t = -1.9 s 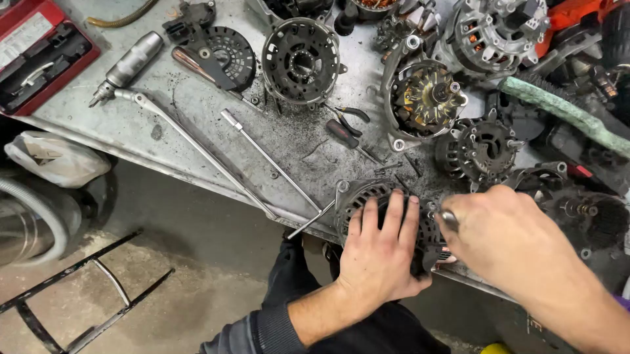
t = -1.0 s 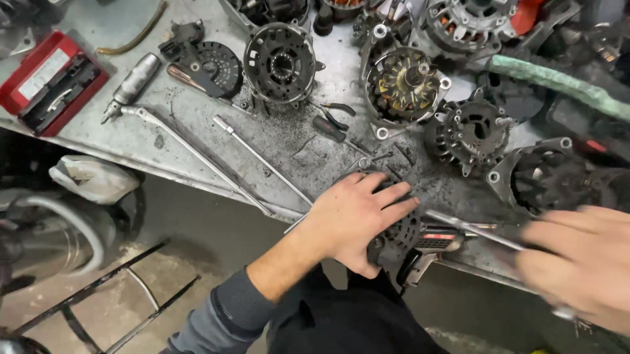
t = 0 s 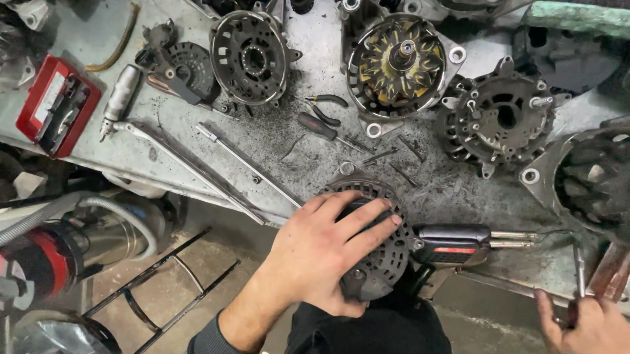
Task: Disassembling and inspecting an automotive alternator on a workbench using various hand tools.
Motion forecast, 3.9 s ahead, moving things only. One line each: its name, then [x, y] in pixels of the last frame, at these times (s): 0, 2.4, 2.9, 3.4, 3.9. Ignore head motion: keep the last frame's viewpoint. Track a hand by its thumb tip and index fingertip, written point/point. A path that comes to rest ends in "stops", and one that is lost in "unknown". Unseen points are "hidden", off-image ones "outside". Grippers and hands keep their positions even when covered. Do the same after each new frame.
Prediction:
alternator with black vented rear cover: [362, 241] [376, 252] [372, 262] [375, 264] [358, 259]
left hand: [361, 305]/[397, 215] [420, 315]/[362, 246] [404, 344]/[382, 256] outside/[380, 259] [260, 265]/[268, 264]
right hand: [550, 295]/[577, 318] [568, 274]/[588, 268] [527, 290]/[538, 283] [507, 274]/[519, 271] [489, 287]/[498, 280]

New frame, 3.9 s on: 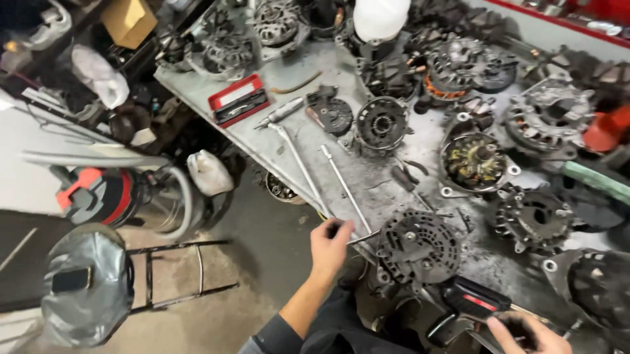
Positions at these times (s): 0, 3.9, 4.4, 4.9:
left hand: [349, 226]/[351, 230] outside outside [545, 55]/[548, 35]

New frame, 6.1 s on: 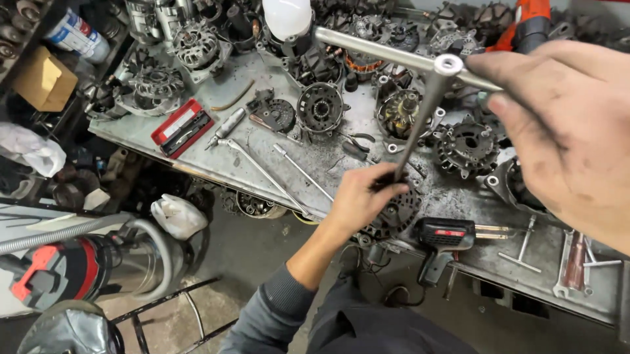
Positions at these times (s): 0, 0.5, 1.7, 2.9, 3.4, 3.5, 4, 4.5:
alternator with black vented rear cover: [391, 211] [391, 211] [391, 211] [391, 211] [391, 211] [391, 211] [391, 211] [360, 208]
large T-handle socket wrench: [421, 123] [444, 118] [344, 130] outside outside outside hidden hidden
medium T-handle socket wrench: [600, 263] [600, 263] [600, 263] [600, 263] [600, 263] [600, 263] [600, 263] [587, 239]
left hand: [405, 191]/[404, 174] [420, 173]/[423, 154] [316, 181]/[313, 173] outside outside outside outside [348, 198]/[338, 168]
right hand: [505, 98]/[479, 58] [514, 105]/[500, 63] [396, 109]/[394, 83] unknown

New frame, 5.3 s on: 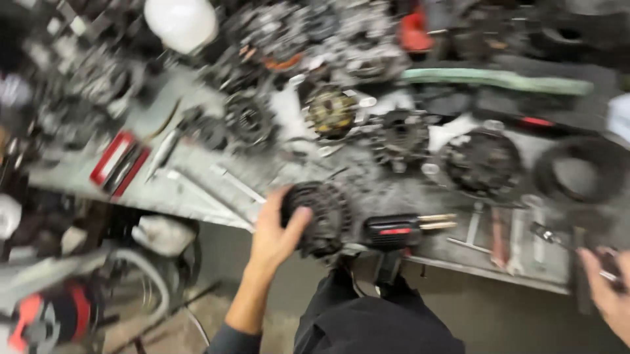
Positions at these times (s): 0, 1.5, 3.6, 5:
medium T-handle socket wrench: [566, 244] [535, 270] hidden [381, 260]
left hand: [306, 216]/[293, 188] [302, 259]/[295, 197] [317, 230]/[308, 191] [304, 210]/[312, 193]
right hand: [586, 263]/[593, 255] [564, 274]/[569, 284] unknown

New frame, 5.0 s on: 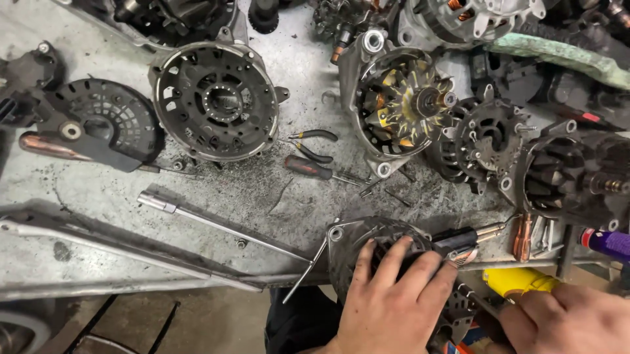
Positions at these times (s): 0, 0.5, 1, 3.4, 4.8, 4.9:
alternator with black vented rear cover: [399, 280] [417, 289] [461, 294] [429, 279] [459, 310] [455, 308]
medium T-handle socket wrench: [484, 305] [493, 302] [498, 300] [504, 343] [518, 279] [517, 281]
left hand: [442, 291]/[449, 260] outside/[455, 264] outside/[473, 257] [433, 341]/[488, 261] outside/[403, 281] outside/[396, 281]

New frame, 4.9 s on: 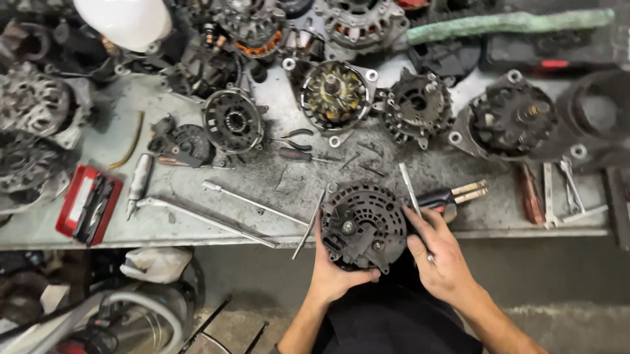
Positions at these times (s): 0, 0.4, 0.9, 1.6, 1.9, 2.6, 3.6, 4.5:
alternator with black vented rear cover: [362, 226] [350, 220] [343, 205] [342, 191] [351, 181] [354, 171] stops
medium T-handle socket wrench: [413, 200] [403, 210] [406, 218] [463, 238] [458, 231] [462, 243] [457, 237] [457, 242]
left hand: [376, 276]/[320, 210] [339, 269]/[315, 193] [345, 254]/[332, 165] [354, 227]/[363, 158] [357, 221]/[373, 152] [358, 213]/[377, 143] [353, 216]/[378, 149] [351, 218]/[382, 153]
right hand: [408, 240]/[405, 211] [393, 251]/[392, 220] [392, 253]/[395, 228] [462, 269]/[465, 250] [459, 264]/[460, 247] [468, 278]/[466, 265] [463, 268]/[459, 259] [462, 275]/[458, 267]

